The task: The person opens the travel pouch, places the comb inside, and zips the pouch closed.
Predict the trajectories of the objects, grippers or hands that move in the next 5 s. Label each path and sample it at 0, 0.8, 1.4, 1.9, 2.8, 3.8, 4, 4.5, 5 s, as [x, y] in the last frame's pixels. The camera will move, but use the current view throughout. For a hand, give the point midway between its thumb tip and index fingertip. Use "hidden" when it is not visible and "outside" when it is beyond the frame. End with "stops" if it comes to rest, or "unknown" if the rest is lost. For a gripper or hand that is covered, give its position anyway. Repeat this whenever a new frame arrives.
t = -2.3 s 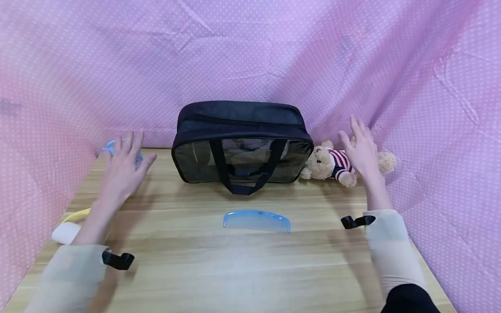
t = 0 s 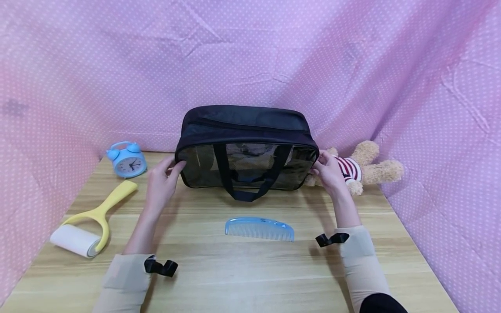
right hand: [310, 158] [316, 151] [316, 138] [315, 127] [298, 112] [258, 102] [250, 101] [228, 99] [208, 99]

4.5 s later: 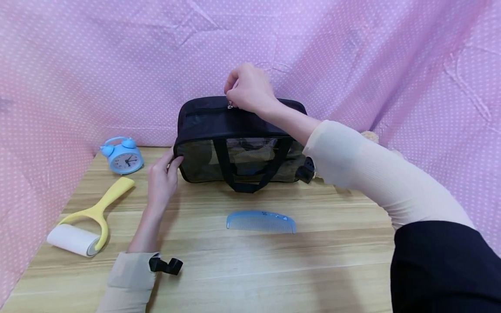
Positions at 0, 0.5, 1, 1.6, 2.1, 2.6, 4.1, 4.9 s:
left hand: [176, 151] [176, 149] [176, 149] [177, 150] [177, 150] [177, 150] [177, 153] [183, 113]
right hand: [227, 92] [205, 92] [188, 95] [180, 100] [187, 92] [230, 118] [262, 210] [264, 224]

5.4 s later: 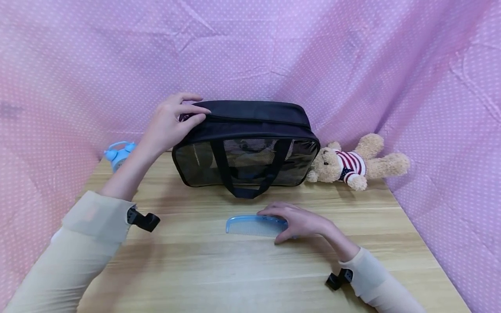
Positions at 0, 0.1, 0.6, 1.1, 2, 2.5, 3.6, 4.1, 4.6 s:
light blue comb: [261, 226] [261, 226] [261, 225] [261, 227] [264, 225] [269, 221] [282, 188] [292, 153] [290, 123]
left hand: [201, 113] [202, 114] [206, 120] [208, 124] stops
right hand: [263, 230] [264, 229] [266, 229] [266, 230] [270, 228] [275, 223] [295, 190] [309, 155] [305, 123]

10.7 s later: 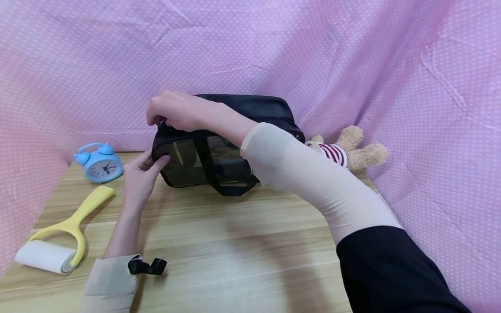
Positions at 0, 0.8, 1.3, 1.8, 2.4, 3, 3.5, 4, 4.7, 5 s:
right hand: [155, 121] [157, 124] [154, 117] [158, 109] [169, 105] [181, 106] [199, 104] [213, 101] [232, 97] [236, 95]

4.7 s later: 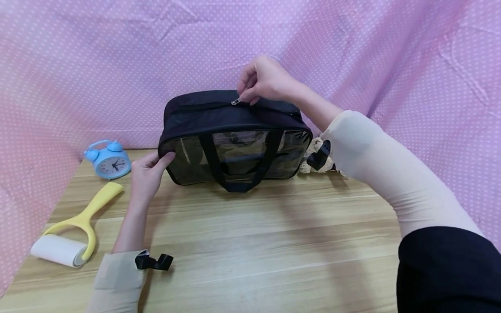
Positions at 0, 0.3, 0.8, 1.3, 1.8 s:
right hand: [237, 94] [242, 92] [255, 92] [267, 94] [279, 96]

